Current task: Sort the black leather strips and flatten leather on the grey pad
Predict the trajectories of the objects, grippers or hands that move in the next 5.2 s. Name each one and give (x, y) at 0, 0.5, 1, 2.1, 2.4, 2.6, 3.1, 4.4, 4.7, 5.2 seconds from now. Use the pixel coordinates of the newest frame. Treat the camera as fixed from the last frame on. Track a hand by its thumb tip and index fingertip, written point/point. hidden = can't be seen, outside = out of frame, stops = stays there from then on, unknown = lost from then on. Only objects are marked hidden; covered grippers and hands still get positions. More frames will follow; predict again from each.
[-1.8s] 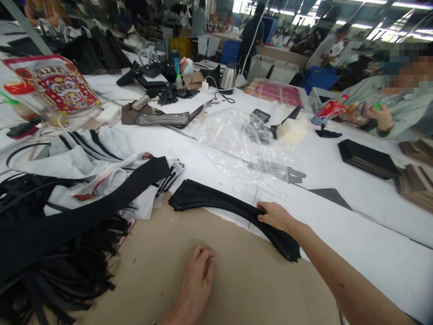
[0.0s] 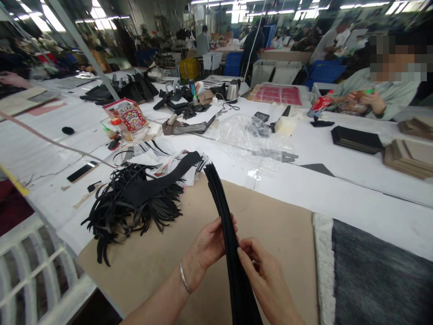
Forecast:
right hand: (238, 248)/(237, 253) (238, 255)/(237, 255) (237, 255)/(235, 250) (240, 253)/(234, 249) (238, 251)/(234, 250) (236, 249)/(233, 249) (238, 248)/(235, 246) (238, 242)/(233, 241) stops

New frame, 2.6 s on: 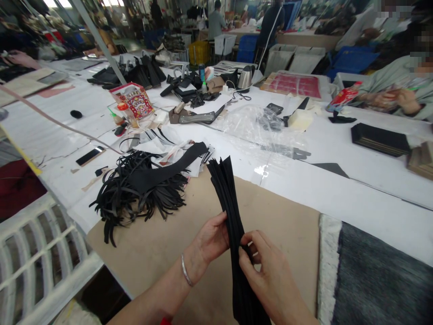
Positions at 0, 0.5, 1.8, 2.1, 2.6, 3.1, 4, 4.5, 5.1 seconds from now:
stack of curved black leather strips: (237, 240) (237, 239) (237, 235) (236, 235) (236, 233) stops
right hand: (244, 248)/(240, 247) (246, 247)/(242, 244) (246, 241)/(240, 239) (243, 239)/(240, 238) (246, 238)/(241, 237) (246, 236)/(241, 236) (242, 234)/(240, 233) stops

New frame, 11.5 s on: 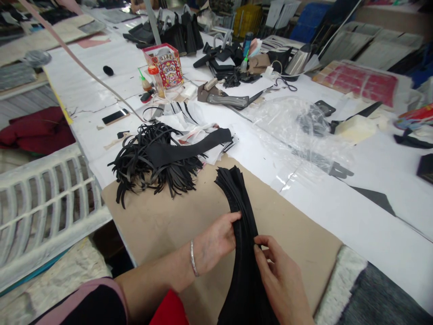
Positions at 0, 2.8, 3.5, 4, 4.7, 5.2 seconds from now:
stack of curved black leather strips: (246, 240) (258, 197) (270, 169) (318, 237) stops
left hand: (244, 217)/(252, 216) (235, 175)/(232, 173) (244, 163)/(247, 163) (270, 223)/(265, 218) outside outside
right hand: (256, 245)/(253, 243) (274, 215)/(267, 214) (282, 178)/(285, 178) (300, 258)/(300, 246) outside outside

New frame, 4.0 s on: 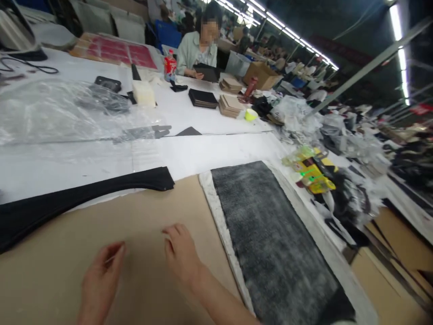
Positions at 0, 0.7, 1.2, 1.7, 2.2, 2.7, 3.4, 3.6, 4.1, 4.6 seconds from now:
left hand: (127, 248)/(124, 246) (225, 274)/(222, 260) (227, 273)/(223, 258) (226, 272)/(224, 258) (227, 271)/(223, 258) (225, 271)/(223, 258) (224, 270)/(223, 257) stops
right hand: (169, 241)/(162, 232) outside outside outside outside/(316, 311) (329, 324)/(318, 310) (321, 309)/(310, 295) (316, 302)/(304, 287) (315, 296)/(302, 282) (306, 286)/(295, 273)

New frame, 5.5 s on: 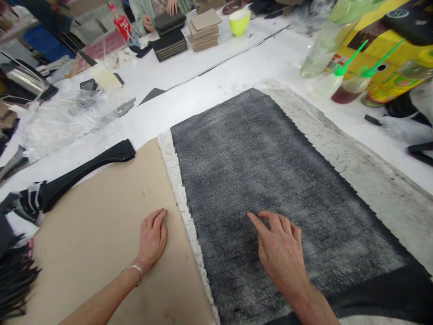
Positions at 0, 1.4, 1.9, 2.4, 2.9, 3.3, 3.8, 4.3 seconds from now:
right hand: (264, 230)/(249, 216) (247, 203)/(234, 191) (241, 193)/(227, 181) (238, 184)/(227, 177) (232, 177)/(220, 169) (230, 171)/(219, 161) (226, 164)/(215, 157) (221, 159)/(210, 150)

